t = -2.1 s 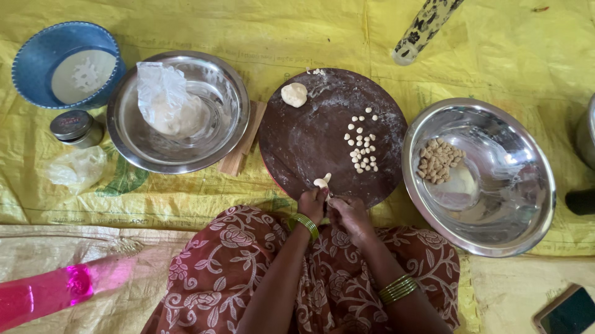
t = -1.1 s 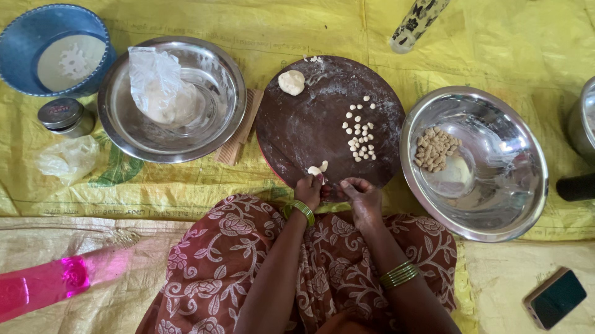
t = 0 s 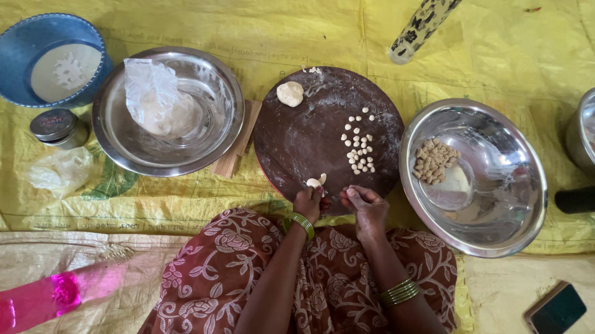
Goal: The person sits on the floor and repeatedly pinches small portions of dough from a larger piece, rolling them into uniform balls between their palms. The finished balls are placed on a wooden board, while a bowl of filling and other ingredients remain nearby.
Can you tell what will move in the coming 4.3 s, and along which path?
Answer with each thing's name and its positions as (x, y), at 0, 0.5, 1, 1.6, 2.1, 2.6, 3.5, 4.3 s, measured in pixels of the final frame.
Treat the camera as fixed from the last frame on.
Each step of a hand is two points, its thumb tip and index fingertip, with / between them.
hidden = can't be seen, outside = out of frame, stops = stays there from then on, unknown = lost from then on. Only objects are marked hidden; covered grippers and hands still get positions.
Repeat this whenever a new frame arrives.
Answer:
strip of dough: (315, 182) (315, 182) (317, 183) (319, 185) (325, 186) (331, 189) (309, 187) (310, 185)
small dough ball: hidden hidden (354, 188) (366, 115) (368, 120) stops
left hand: (320, 186)/(324, 196) (320, 186)/(324, 195) (322, 188)/(326, 197) (323, 191)/(327, 191) (328, 191)/(331, 194) (336, 199)/(337, 203) (320, 191)/(314, 196) (324, 190)/(315, 195)
right hand: (351, 190)/(351, 187) (348, 192)/(349, 188) (357, 184)/(349, 193) (365, 116)/(367, 115) (342, 198)/(331, 207) (341, 204)/(336, 205) (344, 197)/(342, 191) (346, 186)/(337, 194)

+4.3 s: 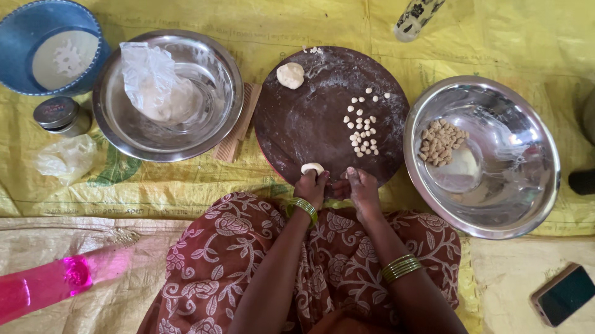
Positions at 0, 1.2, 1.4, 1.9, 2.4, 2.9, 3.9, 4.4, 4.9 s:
strip of dough: (312, 168) (312, 167) (311, 166) (311, 166) (311, 167) (314, 167) (318, 164) (327, 172) (325, 170)
small dough ball: hidden hidden hidden (347, 179) hidden hidden (357, 100) stops
left hand: (327, 172)/(318, 178) (326, 171)/(320, 180) (326, 171)/(320, 179) (326, 171)/(319, 180) (326, 172)/(318, 182) (327, 170)/(320, 178) (323, 169)/(328, 167) (330, 178)/(336, 177) (330, 178)/(328, 180)
right hand: (349, 168)/(340, 175) (351, 173)/(347, 175) (347, 178)/(344, 174) (343, 178)/(344, 170) (348, 171)/(345, 179) (336, 183)/(336, 179) (332, 177)/(327, 184) (335, 181)/(331, 184) (336, 183)/(333, 184)

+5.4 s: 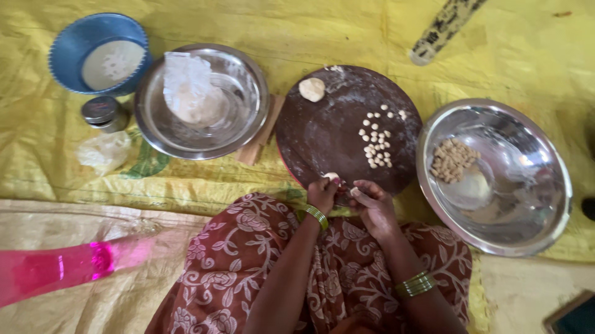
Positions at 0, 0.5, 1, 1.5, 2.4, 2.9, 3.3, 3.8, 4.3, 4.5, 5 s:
strip of dough: (330, 176) (333, 176) (333, 177) (334, 177) (337, 177) (338, 176) (349, 181) (347, 181) (329, 174) stops
small dough ball: (354, 191) hidden hidden hidden hidden (384, 120) stops
left hand: (337, 180)/(339, 185) (340, 181)/(343, 185) (341, 180)/(344, 185) (341, 181)/(344, 186) (344, 180)/(347, 183) (342, 179)/(348, 180) (351, 191)/(355, 192) (353, 192)/(355, 191) (339, 178)/(342, 184) (344, 180)/(344, 189) (345, 182)/(343, 191)
right hand: (355, 192)/(355, 187) (364, 187)/(359, 187) (366, 188)/(363, 183) (368, 185)/(364, 186) (377, 153)/(388, 153) (383, 162)/(383, 167) (358, 186)/(351, 194) (359, 192)/(358, 194) (362, 190)/(357, 187) (361, 189)/(358, 183) (365, 188)/(363, 183)

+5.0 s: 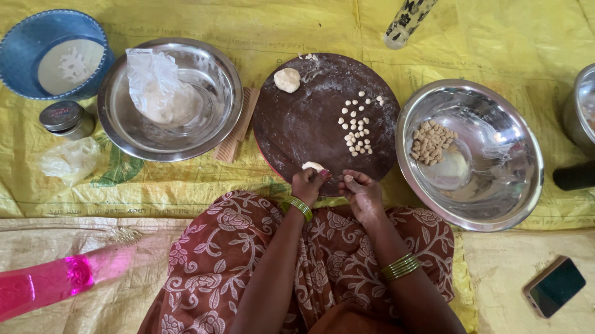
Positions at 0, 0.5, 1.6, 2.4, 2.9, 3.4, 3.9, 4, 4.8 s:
strip of dough: (312, 166) (313, 165) (318, 163) (319, 157) (318, 157) (323, 160) (329, 169) (330, 167) (322, 167)
left hand: (326, 171)/(324, 180) (326, 170)/(325, 179) (333, 169)/(327, 181) (331, 164)/(331, 170) (330, 163)/(332, 169) (330, 168)/(329, 172) (331, 183)/(333, 176) (334, 177)/(337, 179) (327, 169)/(324, 175)
right hand: (346, 175)/(344, 171) (361, 164)/(353, 177) (365, 127)/(366, 124) (355, 111)/(358, 109) (362, 104)/(359, 101) (348, 168)/(345, 170) (341, 177)/(336, 181) (339, 177)/(336, 182) (333, 178)/(333, 181)

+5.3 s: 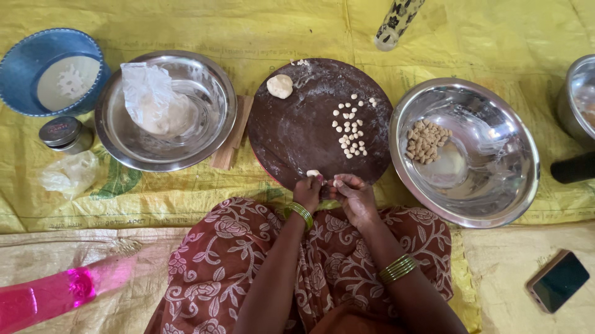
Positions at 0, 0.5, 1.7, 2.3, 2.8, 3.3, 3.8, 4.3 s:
strip of dough: (313, 173) (312, 174) (316, 167) (314, 167) (326, 176) (333, 176) (330, 174) (324, 172)
left hand: (320, 175)/(320, 181) (319, 177)/(318, 184) (326, 174)/(321, 180) (325, 176)/(320, 184) (329, 185)/(329, 183) (334, 189)/(337, 182) (331, 183)/(335, 183) (332, 182)/(329, 184)
right hand: (337, 181)/(335, 176) (347, 177)/(342, 178) (339, 182)/(338, 176) (359, 139)/(359, 138) (339, 179)/(332, 186) stops

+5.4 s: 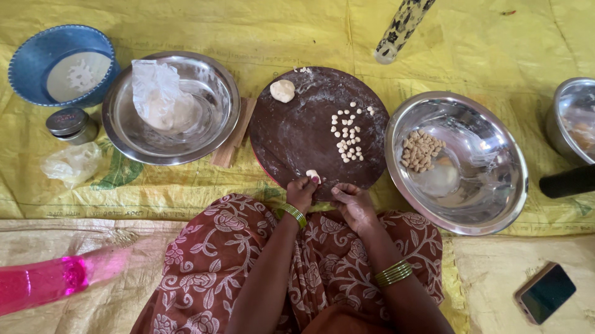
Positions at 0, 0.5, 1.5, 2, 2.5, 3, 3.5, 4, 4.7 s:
strip of dough: (312, 174) (315, 172) (319, 169) (321, 171) (322, 177) (322, 174) (324, 172) (320, 171) (306, 176)
left hand: (317, 178)/(319, 182) (320, 176)/(323, 180) (322, 172)/(326, 176) (322, 174)/(325, 175) (321, 181)/(327, 184) (323, 177)/(327, 184) (329, 180)/(332, 186) (327, 183)/(322, 186) (313, 178)/(311, 184)
right hand: (334, 188)/(335, 187) (341, 180)/(334, 182) (356, 130)/(355, 128) (344, 162)/(344, 161) (327, 185)/(331, 178) (334, 184)/(325, 188) (332, 184)/(329, 185) (332, 184)/(332, 188) (333, 187)/(330, 181)

